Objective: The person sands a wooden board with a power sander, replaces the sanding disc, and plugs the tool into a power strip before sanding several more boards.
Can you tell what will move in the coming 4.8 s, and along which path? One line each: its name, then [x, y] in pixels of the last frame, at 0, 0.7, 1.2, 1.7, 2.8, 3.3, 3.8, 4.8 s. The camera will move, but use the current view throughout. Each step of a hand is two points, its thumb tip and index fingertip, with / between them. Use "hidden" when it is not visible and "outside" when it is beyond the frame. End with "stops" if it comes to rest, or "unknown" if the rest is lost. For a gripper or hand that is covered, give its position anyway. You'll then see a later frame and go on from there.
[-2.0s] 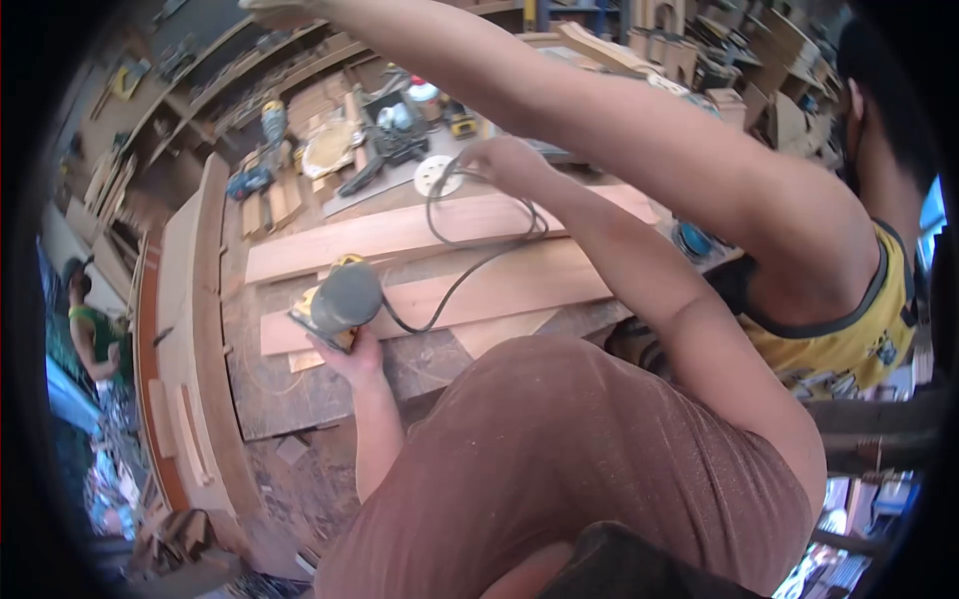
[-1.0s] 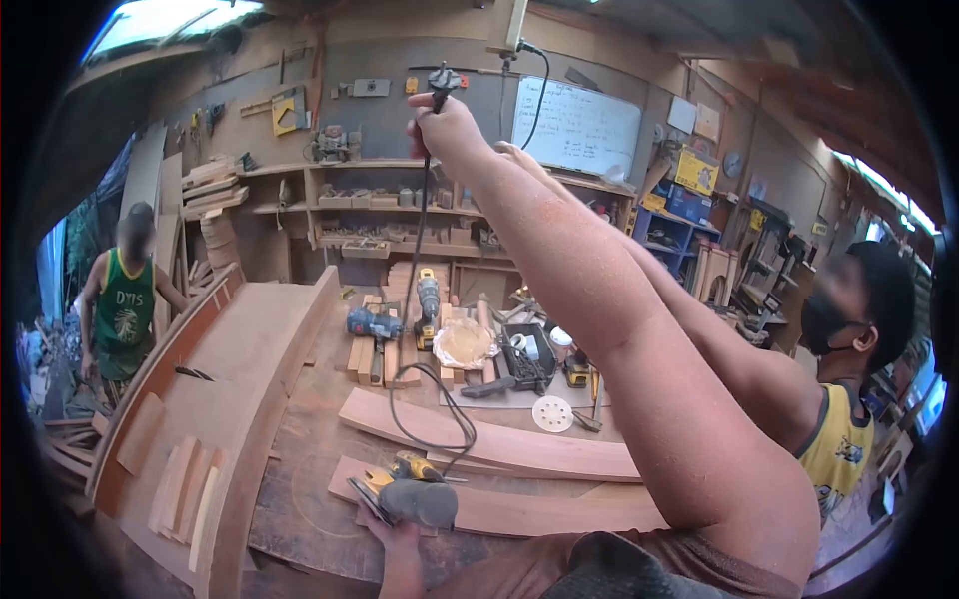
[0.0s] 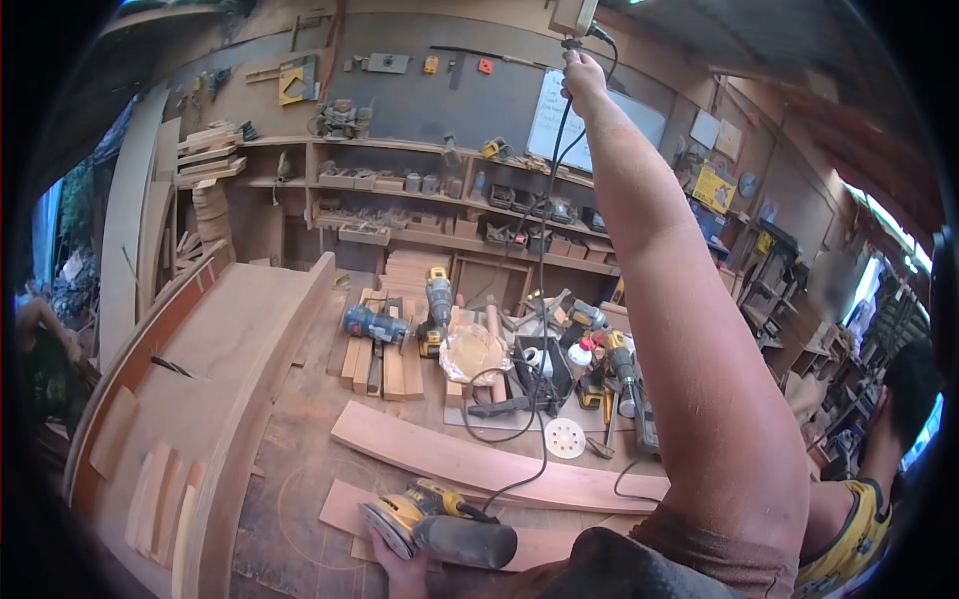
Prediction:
yellow and black orbital sander: [429, 524] [431, 522] [429, 523] [427, 525] hidden [518, 505] [760, 513] [654, 551]
black sander power cord: [539, 329] [571, 365] [574, 350] [578, 333] hidden [714, 528] stops
right hand: [566, 48]/[560, 55] [627, 30]/[635, 40] unknown

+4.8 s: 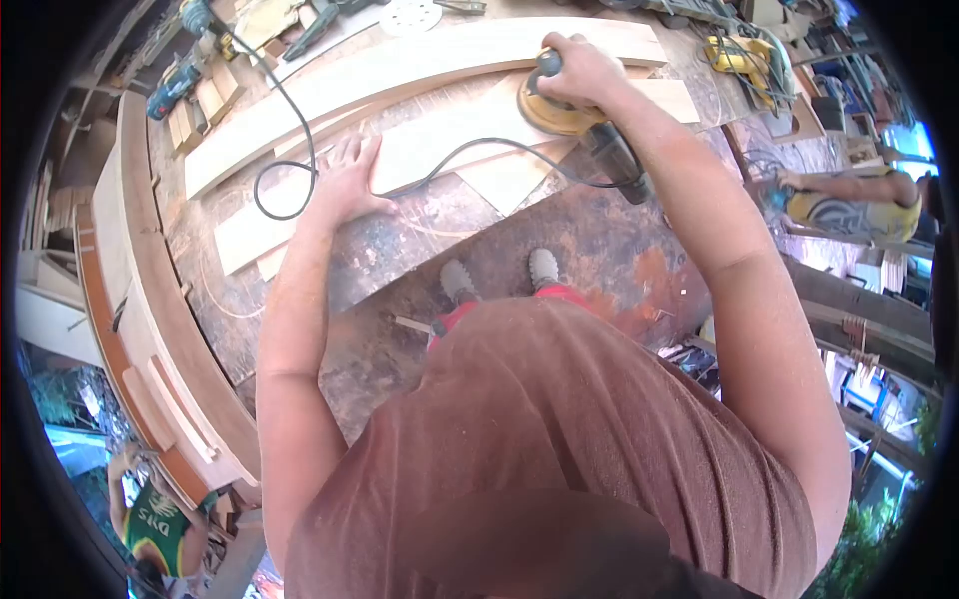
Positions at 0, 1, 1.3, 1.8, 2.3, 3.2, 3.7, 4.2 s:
yellow and black orbital sander: [572, 111] [677, 109] [677, 113] [687, 109] [686, 106] [700, 124] [584, 136] [405, 196]
long curved wooden board: [435, 147] [477, 137] [466, 145] [491, 130] [468, 148] [470, 147] [451, 145] [448, 153]
left hand: [389, 199]/[375, 134] [454, 178]/[441, 108] [546, 161]/[536, 92] [563, 151]/[567, 88] [549, 153]/[557, 98] [529, 157]/[519, 115] [457, 180]/[426, 174] [302, 267]/[289, 281]
right hand: [547, 75]/[548, 40] [672, 65]/[690, 47] [663, 71]/[679, 49] [683, 67]/[698, 56] [676, 67]/[688, 44] [698, 86]/[710, 64] [564, 107]/[563, 68] [370, 187]/[350, 150]

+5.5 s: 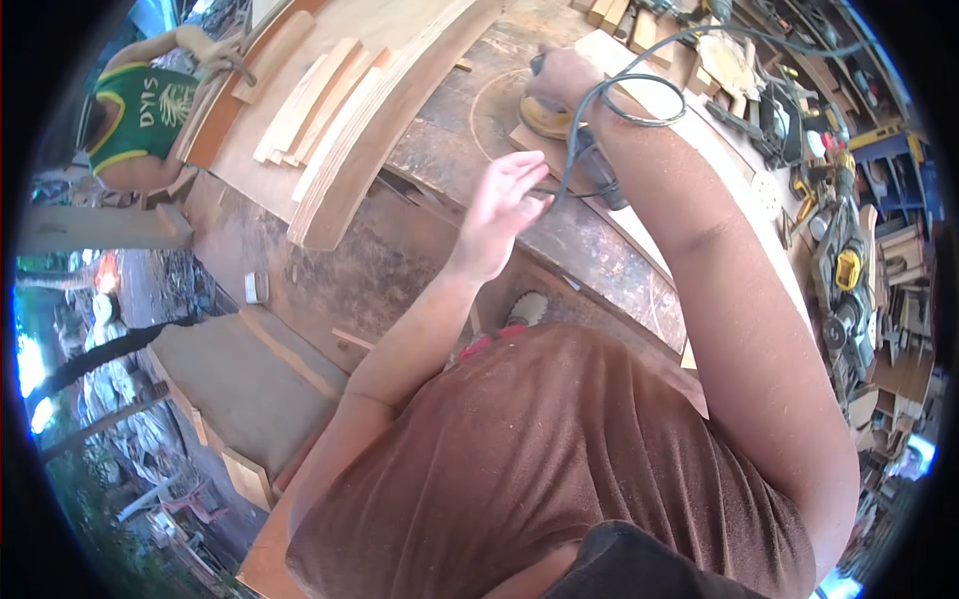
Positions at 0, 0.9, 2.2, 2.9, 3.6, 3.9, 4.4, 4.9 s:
yellow and black orbital sander: [560, 126] [546, 139] [733, 292] [778, 395] [774, 408] [765, 387] [801, 464] [791, 473]
long curved wooden board: [641, 237] [641, 237] [641, 237] [660, 259] [651, 257] [659, 252] [648, 228] [641, 244]
black sander power cord: [599, 97] [598, 119] [800, 258] [828, 338] stops
left hand: [533, 198]/[529, 154] [564, 252]/[576, 204] [653, 229]/[683, 209] [703, 331]/[751, 306] [716, 332]/[755, 309] [713, 330]/[752, 311] [736, 311]/[736, 297] [729, 300]/[736, 285]
right hand: [535, 85]/[544, 56] [529, 100]/[528, 72] [745, 277]/[763, 257] [801, 380]/[817, 381] [795, 392]/[810, 384] [787, 372]/[804, 361] [825, 463]/[840, 469] [817, 476]/[827, 481]

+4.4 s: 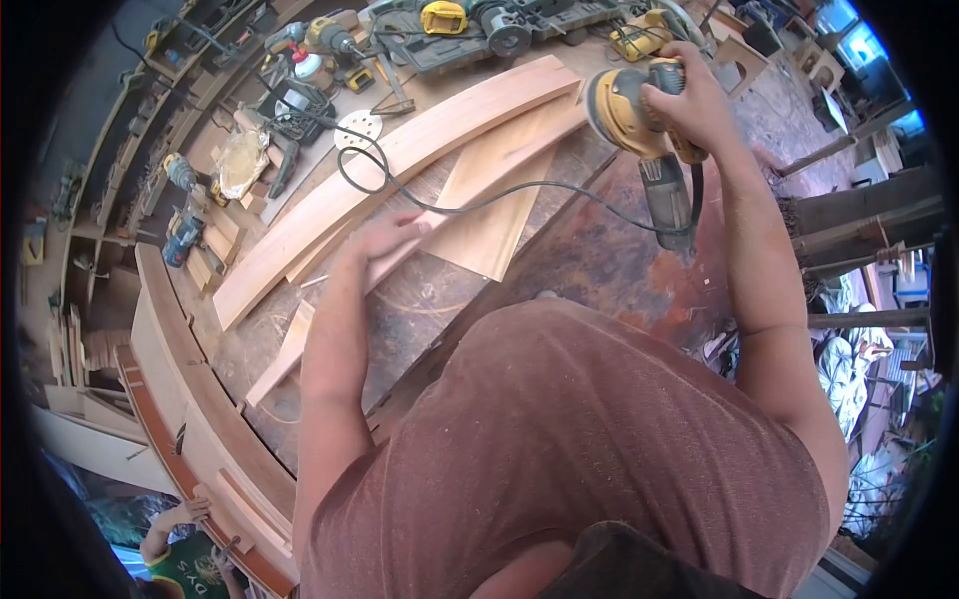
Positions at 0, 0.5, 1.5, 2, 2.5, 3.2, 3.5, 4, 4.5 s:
yellow and black orbital sander: [644, 127] [667, 131] [594, 138] [463, 203] [490, 181] [616, 111] [615, 128] [445, 216] [309, 338]
long curved wooden board: [412, 235] [427, 244] [433, 242] [426, 243] stops
black sander power cord: [375, 168] [375, 168] [389, 182] [320, 273] [327, 263] [399, 220] [390, 218] [269, 322] [215, 505]
left hand: [429, 229]/[429, 211] [423, 229]/[417, 208] [462, 216]/[451, 211] [344, 292]/[349, 298] [341, 285]/[345, 293] [429, 253]/[430, 256] [424, 253]/[427, 255] [323, 331]/[326, 327] [302, 482]/[300, 460]
right hand: [649, 81]/[666, 47] [676, 88]/[691, 63] [570, 108]/[568, 73] [431, 185]/[420, 154] [462, 161]/[455, 129] [598, 73]/[607, 49] [593, 95]/[592, 71] [422, 205]/[401, 183] [284, 352]/[267, 337]

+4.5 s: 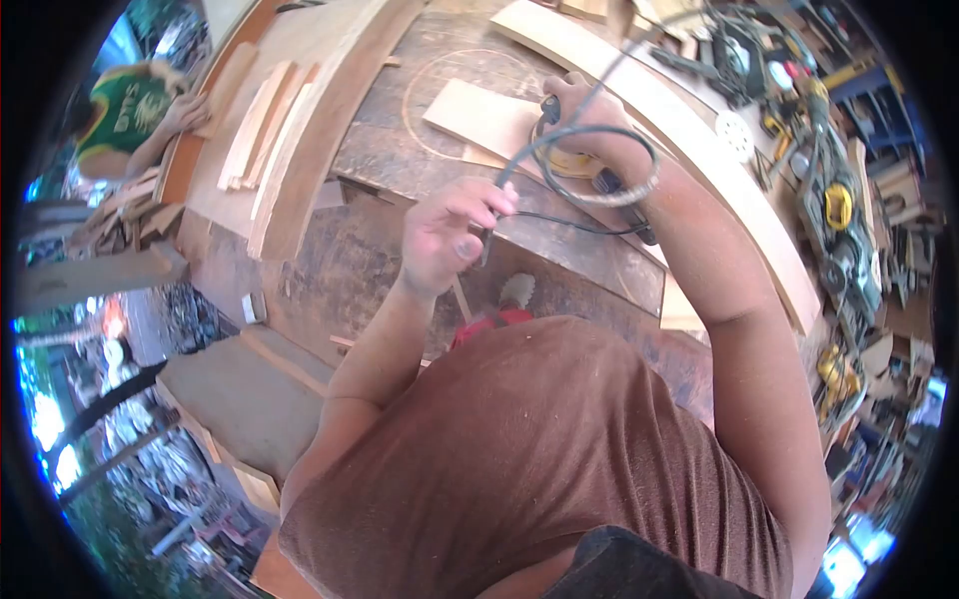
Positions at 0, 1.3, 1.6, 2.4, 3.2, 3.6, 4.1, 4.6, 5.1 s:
yellow and black orbital sander: [577, 153] [598, 198] [705, 288] [705, 264] [788, 383] [754, 315] [563, 147] [532, 135] [728, 312]
long curved wooden board: [611, 183] [611, 183] [625, 211] [618, 204] [665, 236] [651, 218] [579, 171] [579, 171] [667, 229]
black sander power cord: [539, 153] [558, 148] [591, 158] [600, 164] [692, 255] [619, 187] [580, 189] [503, 151] [718, 219]
left hand: [474, 240]/[488, 216] [490, 199]/[515, 166] [581, 181]/[586, 179] [602, 190]/[614, 160] [698, 279]/[716, 259] [625, 205]/[632, 190] [552, 225]/[548, 222] [452, 183]/[506, 172] [631, 262]/[674, 208]
right hand: [551, 124]/[553, 94] [586, 170]/[592, 139] [715, 264]/[732, 240] [718, 246]/[738, 222] [811, 364]/[827, 355] [765, 293]/[777, 267] [548, 119]/[547, 87] [507, 103]/[506, 71] [734, 288]/[756, 261]

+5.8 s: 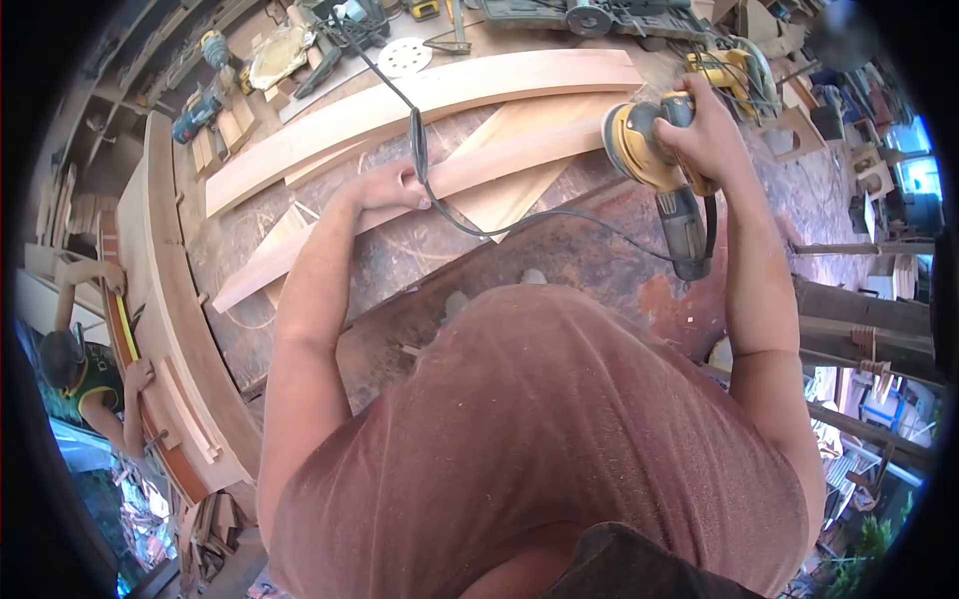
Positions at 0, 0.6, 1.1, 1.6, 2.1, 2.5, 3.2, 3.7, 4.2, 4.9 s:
yellow and black orbital sander: [659, 157] [587, 114] [518, 120] [328, 195] [215, 273] [202, 278] [209, 283] [267, 239] [442, 159] [670, 106]
long curved wooden board: [427, 186] [407, 170] [287, 253] stops
black sander power cord: [420, 153] [420, 153] [301, 130] [194, 266] [156, 347] [157, 368] [155, 365] [142, 337] [214, 199] [459, 85]
left hand: [423, 202]/[435, 155] [419, 155]/[424, 144] [299, 146]/[314, 139] [204, 299]/[209, 270] [184, 400]/[171, 342] [195, 424]/[173, 371] [198, 442]/[175, 365] [182, 418]/[153, 347] [237, 308]/[224, 210] [481, 165]/[475, 93]
right hand: [661, 117]/[679, 84] [564, 79]/[564, 44] [481, 94]/[481, 60] [285, 193]/[275, 166] [186, 285]/[170, 262] [174, 293]/[161, 271] [178, 292]/[166, 271] [233, 244]/[220, 222] [411, 133]/[403, 100] [662, 66]/[665, 39]

